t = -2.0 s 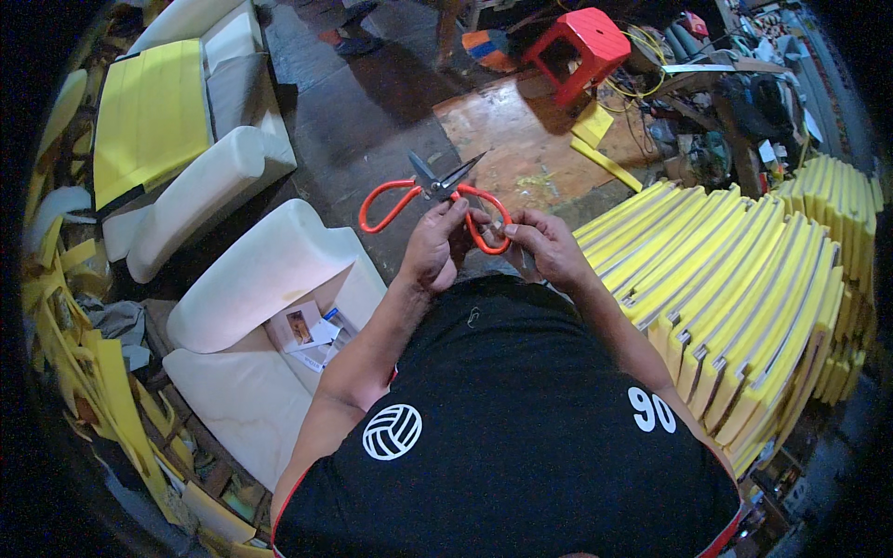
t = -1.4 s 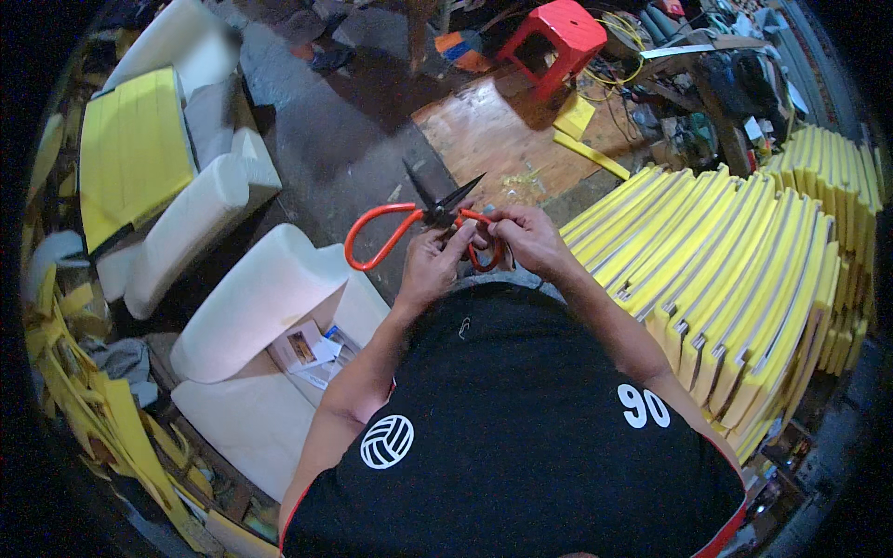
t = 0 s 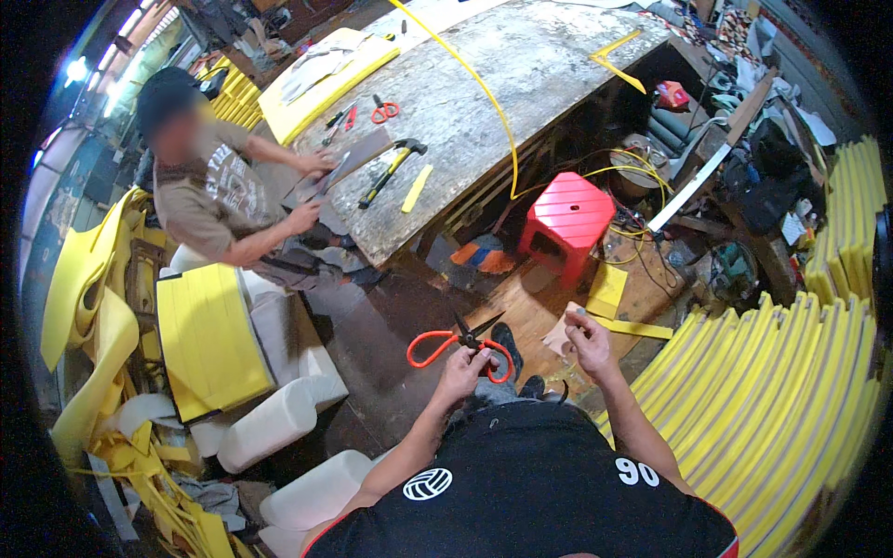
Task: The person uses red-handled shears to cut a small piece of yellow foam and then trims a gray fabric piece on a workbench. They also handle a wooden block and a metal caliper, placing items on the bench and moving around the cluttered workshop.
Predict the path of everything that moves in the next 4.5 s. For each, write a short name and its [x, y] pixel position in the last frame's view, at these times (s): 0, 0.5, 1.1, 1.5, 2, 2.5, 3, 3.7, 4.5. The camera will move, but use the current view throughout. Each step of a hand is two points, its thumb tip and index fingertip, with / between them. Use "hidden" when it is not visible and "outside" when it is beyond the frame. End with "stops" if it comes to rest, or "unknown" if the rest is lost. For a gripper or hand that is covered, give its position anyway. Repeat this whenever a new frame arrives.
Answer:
large red-handled shears: [467, 343] [476, 239] [500, 211] [527, 186] [571, 162] [580, 168] [571, 160] [620, 177] [612, 235]
gray and beige fabric scrap: [561, 335] [575, 236] [562, 205] [575, 215] stops
left hand: [488, 348]/[491, 360] [494, 247]/[495, 260] [519, 217]/[521, 230] [540, 192]/[545, 203] [583, 170]/[586, 173] [544, 163]/[559, 172] [548, 167]/[555, 167] [590, 172]/[598, 172] [533, 234]/[534, 233]
right hand: [569, 328]/[567, 317] [588, 224]/[593, 215] [576, 198]/[580, 188] [575, 214]/[567, 221] [602, 181]/[592, 183] [619, 182]/[606, 184] [601, 176]/[600, 164] [613, 178]/[610, 191] [602, 232]/[603, 251]

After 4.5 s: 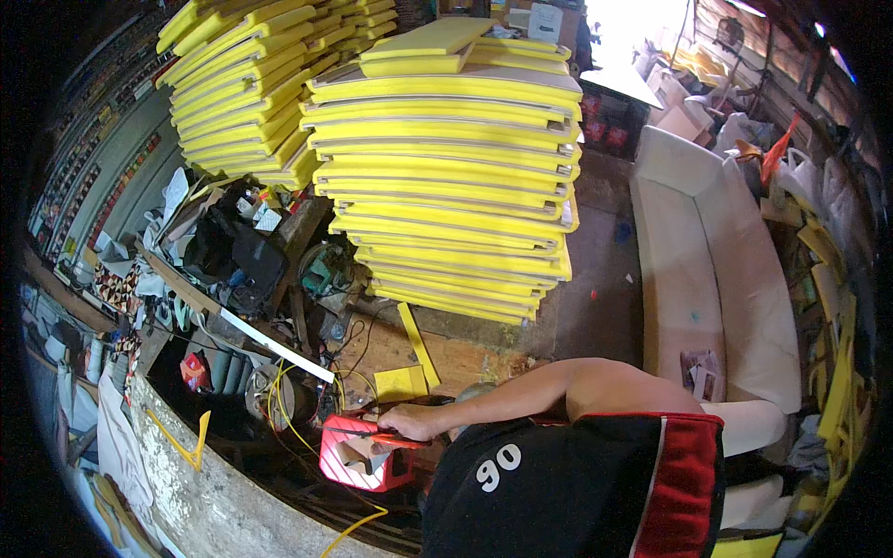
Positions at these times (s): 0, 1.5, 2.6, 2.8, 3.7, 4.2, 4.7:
large red-handled shears: [377, 437] [428, 485] [426, 490] [418, 486] [403, 516] [399, 539] outside
short yellow foam strip: hidden [397, 547] [411, 542] [399, 535] outside outside outside
small yellow foam offcut: hidden hidden hidden [385, 451] [356, 479] stops
left hand: [408, 489]/[405, 487] [377, 541]/[368, 538] [398, 538]/[389, 536] [396, 540]/[386, 539] outside outside outside
right hand: [381, 449]/[393, 437] [441, 499]/[443, 482] [444, 501]/[442, 483] [438, 497]/[436, 482] [388, 504]/[432, 522] [375, 526]/[428, 545] outside

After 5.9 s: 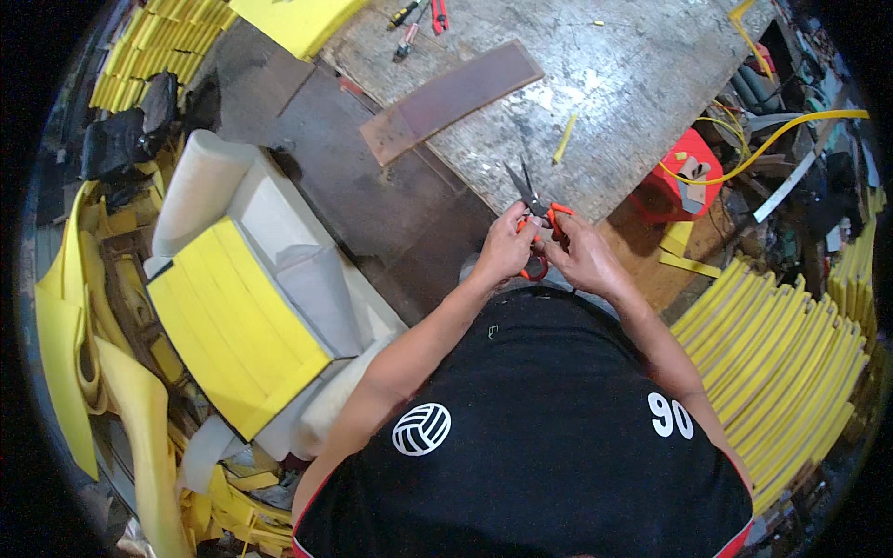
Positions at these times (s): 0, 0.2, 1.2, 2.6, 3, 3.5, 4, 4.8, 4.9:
large red-handled shears: [539, 212] [504, 202] [472, 179] [448, 157] [448, 156] [445, 158] [444, 157] [449, 146] [450, 143]
flat wooden sharpening block: [451, 99] [451, 99] [470, 109] [434, 123] [431, 122] [427, 121] [422, 119] stops
left hand: [539, 219]/[540, 214] [499, 208]/[506, 208] [386, 137]/[396, 138] [362, 161]/[376, 169] stops
right hand: [544, 241]/[552, 221] [529, 216]/[534, 198] [466, 171]/[475, 182] [445, 157]/[457, 165] [444, 156]/[458, 164] [441, 158]/[453, 166] [440, 160]/[453, 166] [443, 151]/[455, 159] [445, 147]/[458, 156]

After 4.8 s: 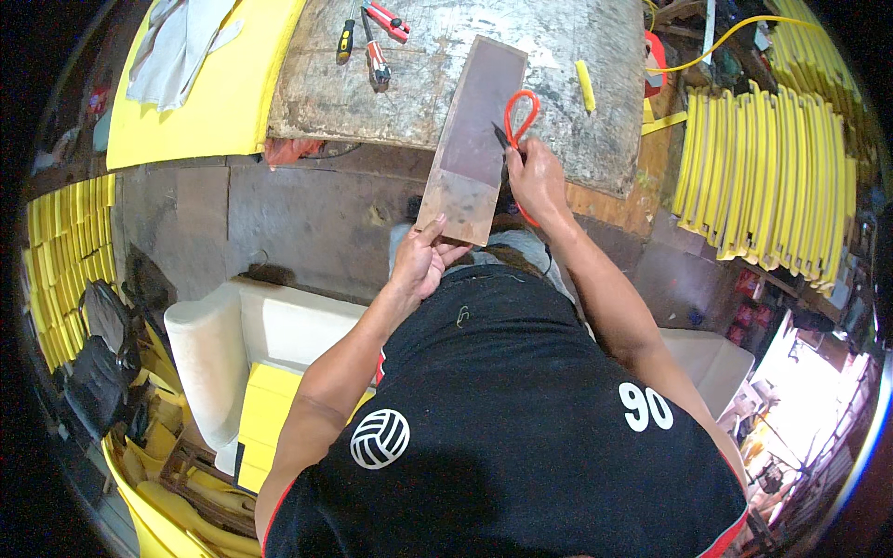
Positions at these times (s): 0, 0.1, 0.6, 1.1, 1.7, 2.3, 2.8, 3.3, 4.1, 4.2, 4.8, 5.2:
large red-handled shears: [513, 149] [513, 146] [510, 152] [537, 138] [556, 150] [559, 139] [531, 144] [514, 162] [523, 166] [523, 168] [515, 138] [517, 157]
flat wooden sharpening block: [474, 137] [475, 136] [475, 135] [474, 129] [475, 102] [476, 102] [476, 112] [478, 123] stops
left hand: [440, 216]/[452, 212] [439, 215]/[452, 212] [439, 214]/[451, 212] [436, 207]/[446, 202] [410, 181]/[409, 182] [441, 171]/[424, 157] [435, 187]/[442, 187] [445, 201]/[453, 201] stops
right hand: [513, 156]/[525, 158] [514, 152]/[525, 154] [513, 160]/[523, 160] [540, 138]/[553, 136] [565, 171]/[559, 139] [558, 141]/[552, 140] [530, 151]/[539, 149] [519, 165]/[528, 163] [528, 173]/[535, 173] [527, 172]/[534, 172] [520, 147]/[529, 147] [521, 166]/[529, 164]

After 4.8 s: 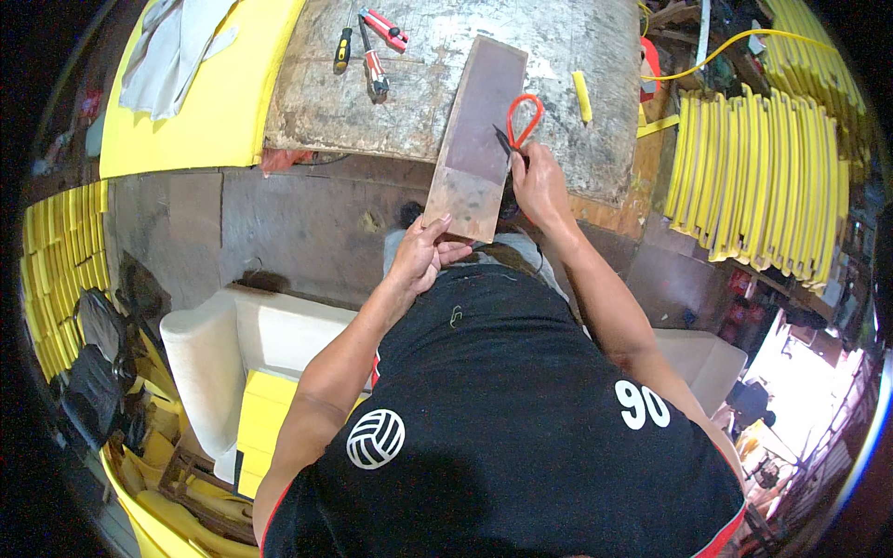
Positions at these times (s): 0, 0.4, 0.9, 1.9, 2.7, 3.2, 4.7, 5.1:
large red-handled shears: [513, 151] [516, 170] [509, 155] [530, 141] [515, 199] [500, 197] [477, 173] [487, 189]
flat wooden sharpening block: [479, 137] [478, 136] [477, 139] [476, 129] [477, 98] stops
left hand: [446, 215]/[453, 214] [444, 216]/[450, 215] [444, 219]/[450, 218] [441, 205]/[448, 203] [491, 175]/[486, 162] [481, 170]/[485, 169] [449, 192]/[453, 192] [487, 222]/[484, 206]
right hand: [518, 160]/[527, 160] [519, 179]/[527, 177] [516, 168]/[525, 165] [531, 144]/[534, 146] [518, 179]/[502, 198] [503, 186]/[490, 193] [499, 200]/[511, 169] [477, 212]/[478, 187]

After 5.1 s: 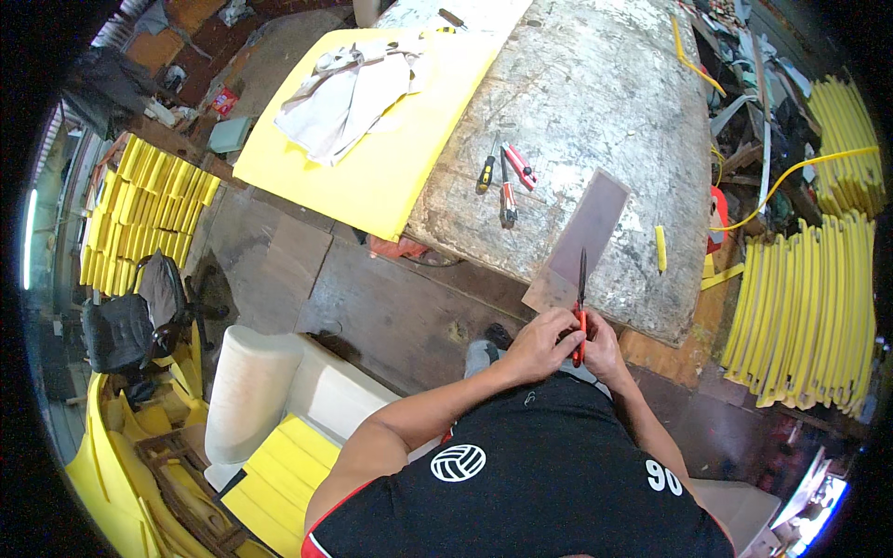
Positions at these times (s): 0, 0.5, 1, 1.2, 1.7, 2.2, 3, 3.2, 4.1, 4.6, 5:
large red-handled shears: [580, 312] [598, 320] [653, 362] [667, 365] [727, 411] [748, 393] [795, 272] [803, 238] [795, 249] [814, 235] [813, 245]
gray and beige fabric scrap: [712, 218] [712, 218] [712, 218] [712, 218] [712, 218] [712, 218] [764, 210] [794, 224] [796, 241] [802, 227] [809, 239]
left hand: [579, 336]/[578, 325] [533, 318]/[536, 311] [599, 336]/[599, 329] [626, 346]/[621, 338] [711, 362]/[705, 356] [708, 235]/[703, 243] [756, 220]/[754, 216] [787, 240]/[792, 232] [795, 246]/[795, 245] [794, 235]/[792, 231] [804, 230]/[803, 242]
right hand: [569, 331]/[572, 312] [589, 326]/[591, 333] [646, 363]/[642, 374] [662, 368]/[657, 377] [729, 412]/[720, 413] [748, 389]/[741, 398] [793, 267]/[788, 273] [798, 236]/[795, 241] [793, 248]/[789, 254] [814, 236]/[810, 239] [810, 249]/[808, 242]

